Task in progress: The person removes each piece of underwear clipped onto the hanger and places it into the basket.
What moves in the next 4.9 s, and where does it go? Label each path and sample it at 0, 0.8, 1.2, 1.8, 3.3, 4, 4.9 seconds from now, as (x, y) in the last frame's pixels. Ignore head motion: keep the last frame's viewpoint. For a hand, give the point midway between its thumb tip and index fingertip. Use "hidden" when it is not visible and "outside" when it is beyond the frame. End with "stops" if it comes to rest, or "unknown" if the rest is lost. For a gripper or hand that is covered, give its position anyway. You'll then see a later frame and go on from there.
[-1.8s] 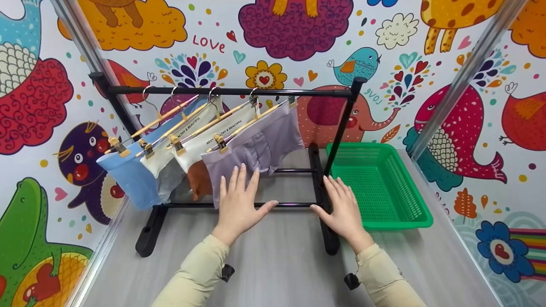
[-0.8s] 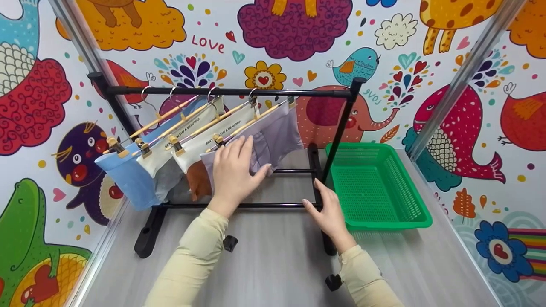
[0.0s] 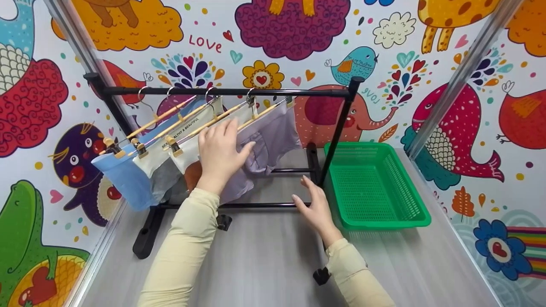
lavender underwear: (258, 150) (258, 150) (258, 150) (256, 151) (254, 149) (261, 182) (270, 202)
wooden clip hanger: (251, 122) (251, 122) (251, 122) (250, 122) (246, 118) (258, 151) (267, 176)
left hand: (245, 134) (236, 133) (233, 135) (230, 138) (219, 137) (228, 164) (237, 184)
right hand: (298, 191) (292, 177) (291, 168) (294, 161) (308, 140) (312, 144) (317, 166)

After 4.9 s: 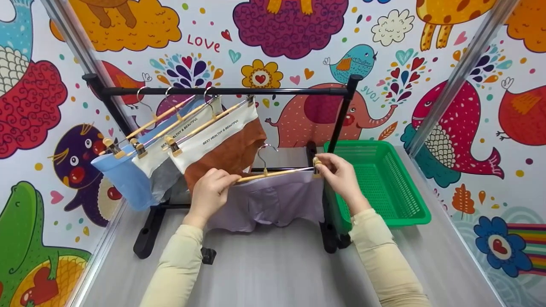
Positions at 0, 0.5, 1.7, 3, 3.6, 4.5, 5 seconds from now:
lavender underwear: (269, 200) (273, 207) (282, 223) (284, 229) (281, 234) stops
wooden clip hanger: (266, 175) (272, 182) (279, 204) (280, 211) (282, 209) (285, 208) (287, 210)
left hand: (236, 183) (242, 188) (250, 209) (253, 217) (255, 214) stops
right hand: (316, 164) (322, 175) (326, 200) (326, 207) (328, 204) (322, 201) (300, 212)

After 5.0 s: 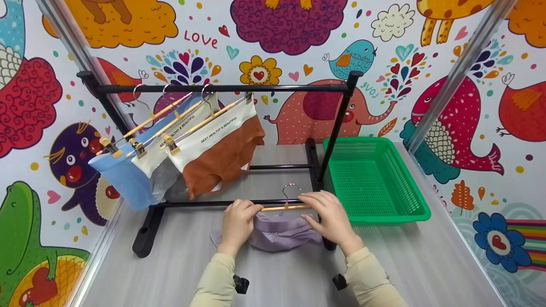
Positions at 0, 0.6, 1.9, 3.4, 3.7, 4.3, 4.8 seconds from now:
wooden clip hanger: (287, 208) (288, 209) (291, 213) (298, 210) (299, 209) stops

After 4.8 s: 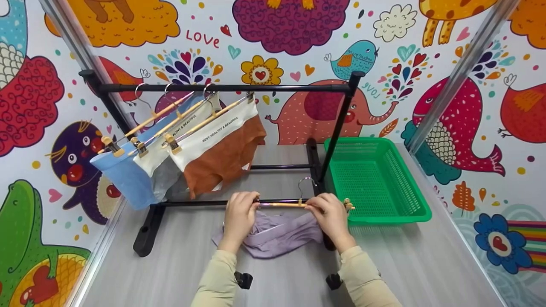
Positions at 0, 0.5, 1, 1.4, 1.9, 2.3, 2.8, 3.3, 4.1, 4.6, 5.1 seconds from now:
wooden clip hanger: (300, 205) (300, 207) (300, 208) (298, 209) (293, 213) (291, 214) (291, 213) (290, 214) (284, 215) (275, 214) (265, 209)
left hand: (259, 203) (259, 206) (258, 207) (262, 206) (272, 212) (276, 214) (276, 217) (273, 219) (267, 220) (260, 222) (249, 220)
right hand: (305, 209) (305, 210) (305, 212) (303, 213) (299, 216) (297, 217) (297, 217) (296, 217) (293, 216) (293, 220) (291, 225)

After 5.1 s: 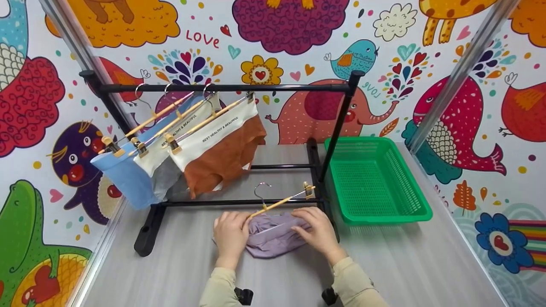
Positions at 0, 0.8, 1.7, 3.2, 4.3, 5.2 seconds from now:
lavender underwear: (273, 235) (272, 234) (272, 234) (272, 233) (328, 199) (373, 176)
wooden clip hanger: (265, 209) (260, 211) (259, 213) (255, 216) (249, 219) (247, 222)
left hand: (250, 220) (244, 223) (245, 225) (241, 227) (236, 231) (233, 234)
right hand: (291, 225) (282, 235) (279, 239) (288, 235) (334, 184) (389, 161)

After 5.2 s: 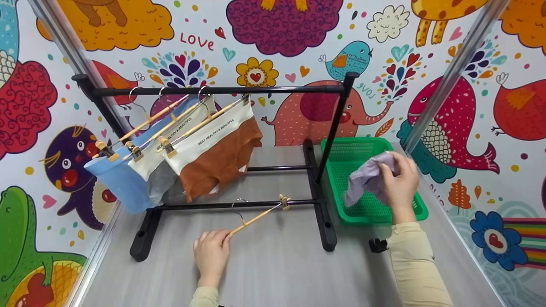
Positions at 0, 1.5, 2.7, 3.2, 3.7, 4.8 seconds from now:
lavender underwear: (369, 177) (359, 200) (357, 201) (357, 201) (357, 200) (364, 200)
wooden clip hanger: (244, 225) (244, 212) (252, 174) (259, 152) (257, 130) (271, 113)
left hand: (230, 237) (229, 224) (237, 183) (242, 164) (241, 142) (254, 125)
right hand: (384, 162) (369, 199) (366, 201) (366, 201) (367, 200) (331, 203)

